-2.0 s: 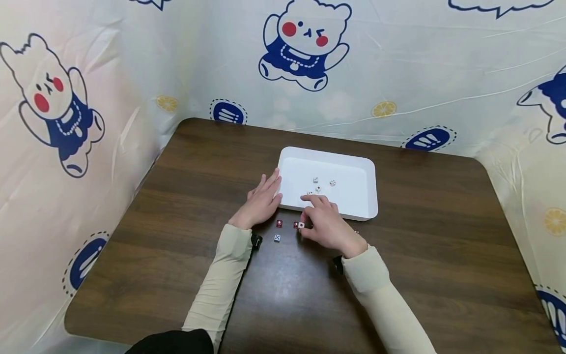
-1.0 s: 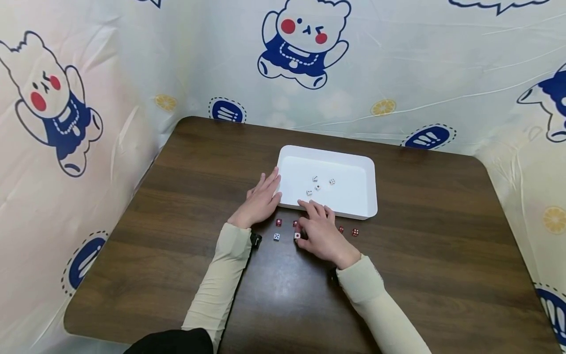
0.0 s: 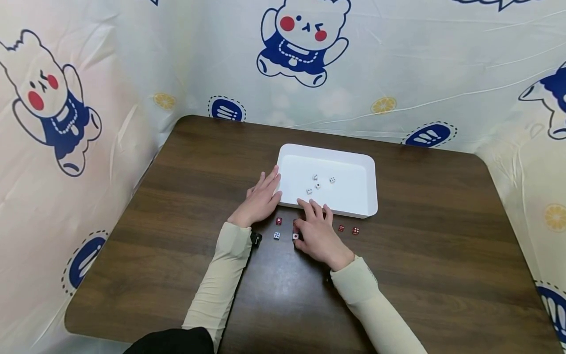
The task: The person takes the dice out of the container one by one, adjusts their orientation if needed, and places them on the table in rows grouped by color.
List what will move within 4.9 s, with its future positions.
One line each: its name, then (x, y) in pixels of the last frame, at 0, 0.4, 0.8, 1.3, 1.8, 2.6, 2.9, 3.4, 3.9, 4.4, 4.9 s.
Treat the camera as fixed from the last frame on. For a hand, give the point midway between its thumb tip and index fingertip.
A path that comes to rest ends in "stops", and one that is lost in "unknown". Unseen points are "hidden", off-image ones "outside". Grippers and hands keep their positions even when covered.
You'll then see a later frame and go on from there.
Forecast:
right hand: (288, 238) (288, 239) (287, 239) (287, 239) (287, 232) (304, 196) stops

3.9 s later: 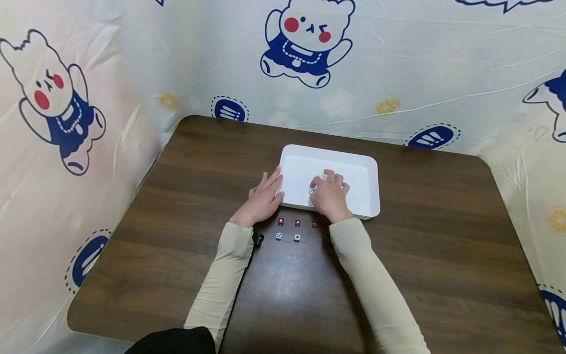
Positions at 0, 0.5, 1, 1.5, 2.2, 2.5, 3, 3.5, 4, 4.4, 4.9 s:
white die: (311, 192) (312, 192) (312, 191) (312, 192) (312, 192) (313, 192) (315, 191) (319, 192) (323, 193) (323, 198) (322, 205)
right hand: (305, 191) (305, 193) (305, 193) (305, 194) (305, 193) (306, 194) (308, 192) (311, 194) (315, 195) (314, 200) (314, 207)

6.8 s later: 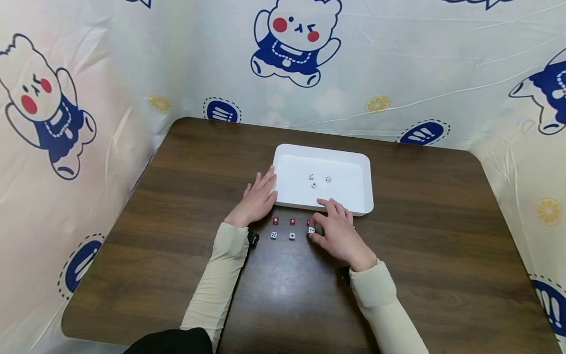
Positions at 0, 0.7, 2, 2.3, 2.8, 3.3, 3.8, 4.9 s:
right hand: (304, 234) (302, 236) (302, 237) (302, 237) (302, 238) (301, 238) (310, 221) (316, 178)

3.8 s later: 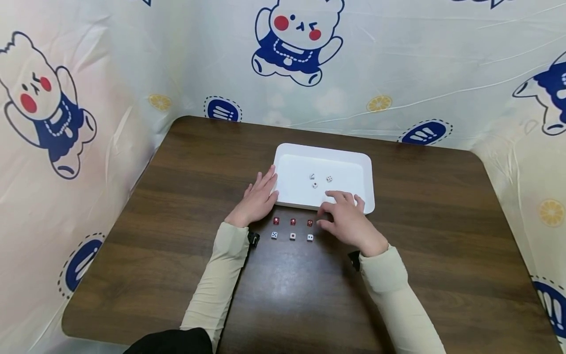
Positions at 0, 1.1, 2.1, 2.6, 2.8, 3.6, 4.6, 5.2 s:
right hand: (311, 221) (317, 178) (309, 177) (306, 177) (305, 176) (306, 179) (306, 176) (305, 174)

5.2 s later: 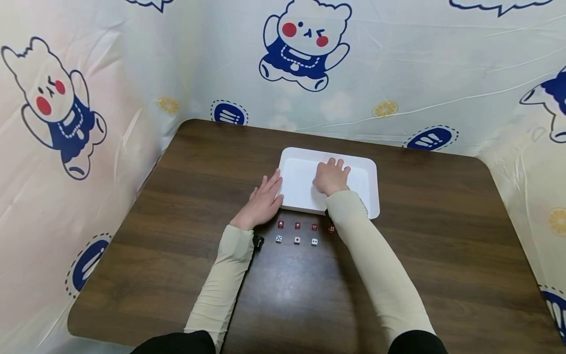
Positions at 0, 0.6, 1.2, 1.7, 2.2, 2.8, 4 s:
white die: hidden hidden hidden (325, 174) (328, 175) (333, 179) (335, 198)
right hand: (310, 178) (311, 178) (314, 177) (317, 177) (320, 179) (326, 182) (328, 200)

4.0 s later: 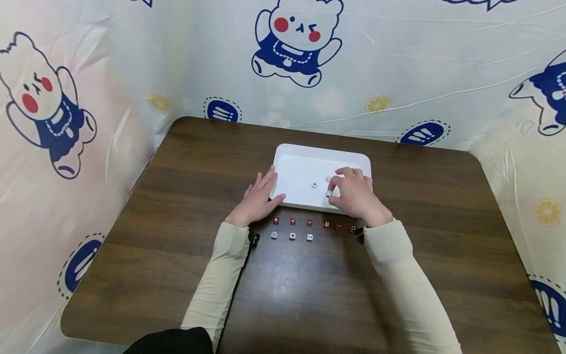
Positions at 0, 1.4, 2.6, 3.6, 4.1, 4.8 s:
white die: (329, 194) (329, 224) (328, 236) stops
right hand: (323, 196) (324, 227) (322, 239) (322, 243) stops

